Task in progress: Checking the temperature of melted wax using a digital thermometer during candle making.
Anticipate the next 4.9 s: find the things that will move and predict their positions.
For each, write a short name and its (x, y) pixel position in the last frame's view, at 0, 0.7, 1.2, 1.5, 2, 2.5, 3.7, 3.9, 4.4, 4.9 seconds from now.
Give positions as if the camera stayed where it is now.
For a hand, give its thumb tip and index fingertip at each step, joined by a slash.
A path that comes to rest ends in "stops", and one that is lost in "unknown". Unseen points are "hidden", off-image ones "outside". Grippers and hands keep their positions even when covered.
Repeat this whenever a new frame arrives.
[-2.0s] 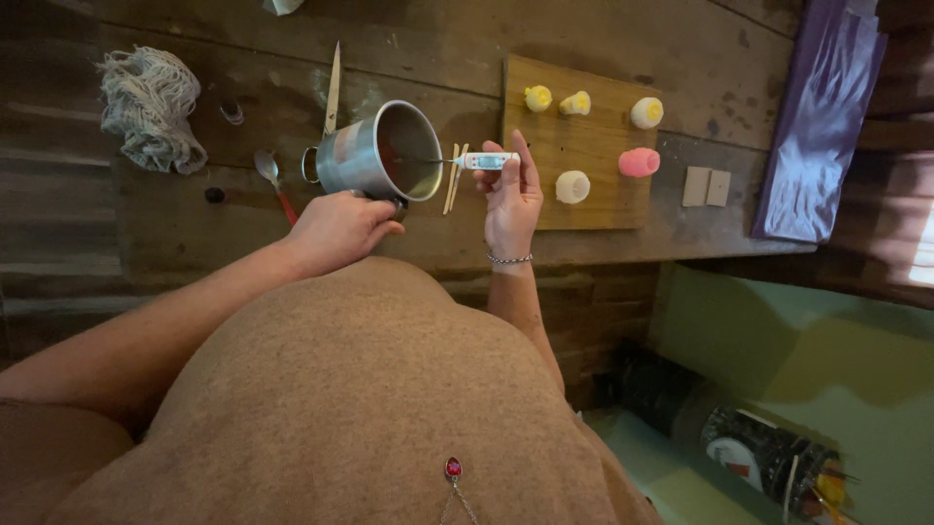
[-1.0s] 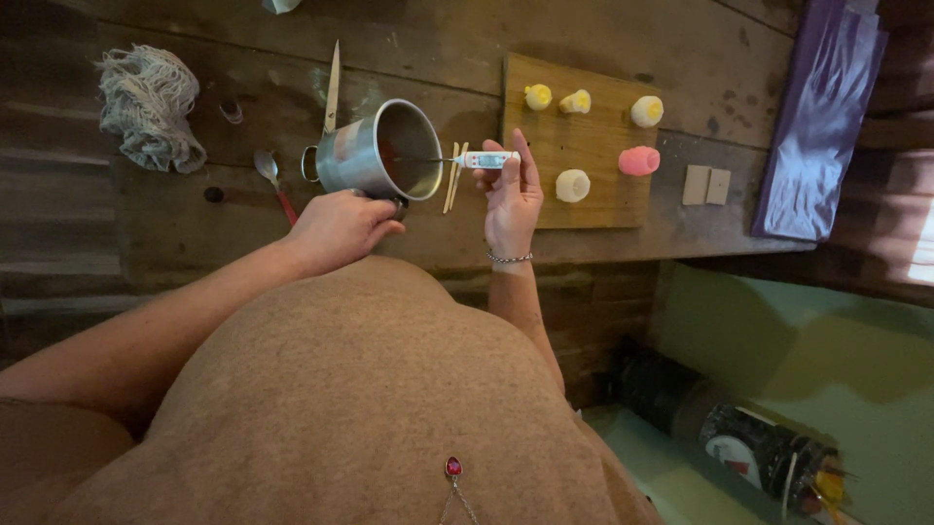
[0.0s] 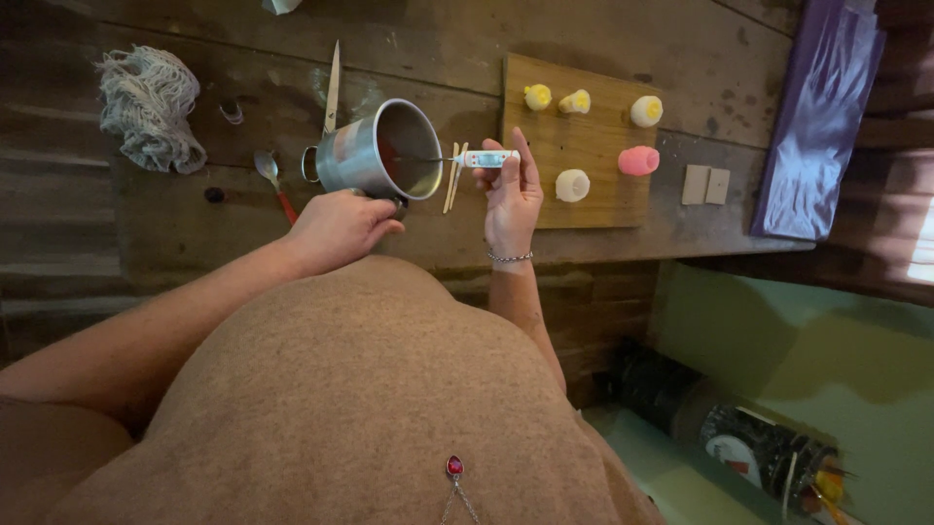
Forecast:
metal pot with black handle: (379, 152) (380, 151) (380, 152) (381, 151) (381, 151) (381, 152) (372, 133) (362, 129) (350, 128) (346, 136)
white digital probe thermometer: (483, 159) (484, 149) (484, 148) (484, 146) (483, 145) (483, 144) (479, 108) (468, 101) (450, 94) (451, 106)
left hand: (400, 228)/(383, 226) (399, 229)/(383, 225) (400, 229)/(386, 226) (401, 229)/(383, 226) (400, 229)/(385, 224) (399, 229)/(383, 225) (380, 213)/(361, 217) (372, 214)/(353, 217) stops
right hand: (515, 159)/(516, 132) (514, 148)/(516, 120) (513, 145)/(515, 116) (514, 143)/(516, 114) (514, 141)/(516, 114) (514, 142)/(515, 113) (509, 105)/(513, 67) (497, 96)/(499, 57) (476, 88)/(474, 45) (477, 99)/(475, 61)

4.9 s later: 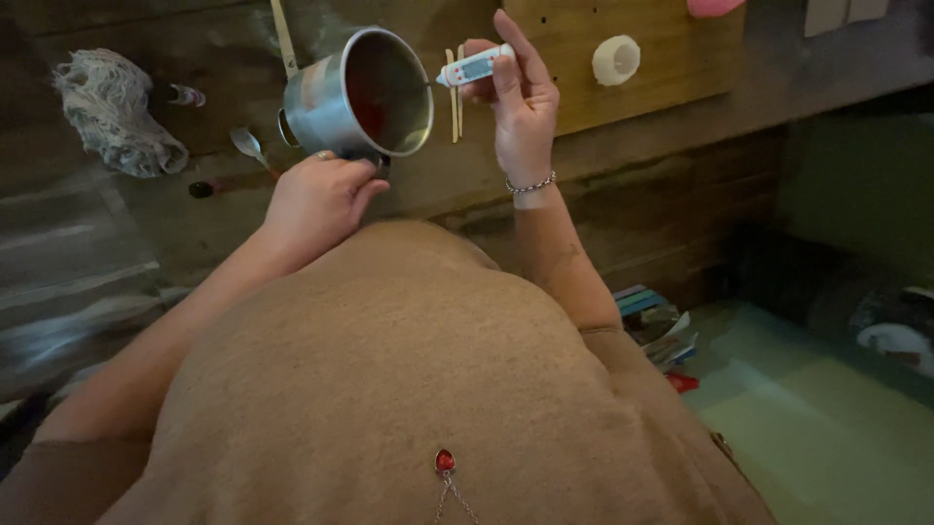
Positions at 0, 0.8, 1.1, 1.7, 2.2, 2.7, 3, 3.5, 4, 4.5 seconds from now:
metal pot with black handle: (358, 96) (359, 109) (363, 118) (369, 132) stops
white digital probe thermometer: (473, 69) (476, 92) (482, 108) (487, 128) (491, 132) stops
left hand: (383, 187)/(362, 191) (387, 194)/(373, 194) (390, 203)/(372, 202) (393, 214)/(370, 209) (394, 214)/(374, 211) stops
right hand: (502, 61)/(502, 18) (504, 86)/(505, 50) (515, 102)/(516, 68) (521, 124)/(525, 93) (524, 129)/(528, 98) (523, 131)/(527, 101) stops

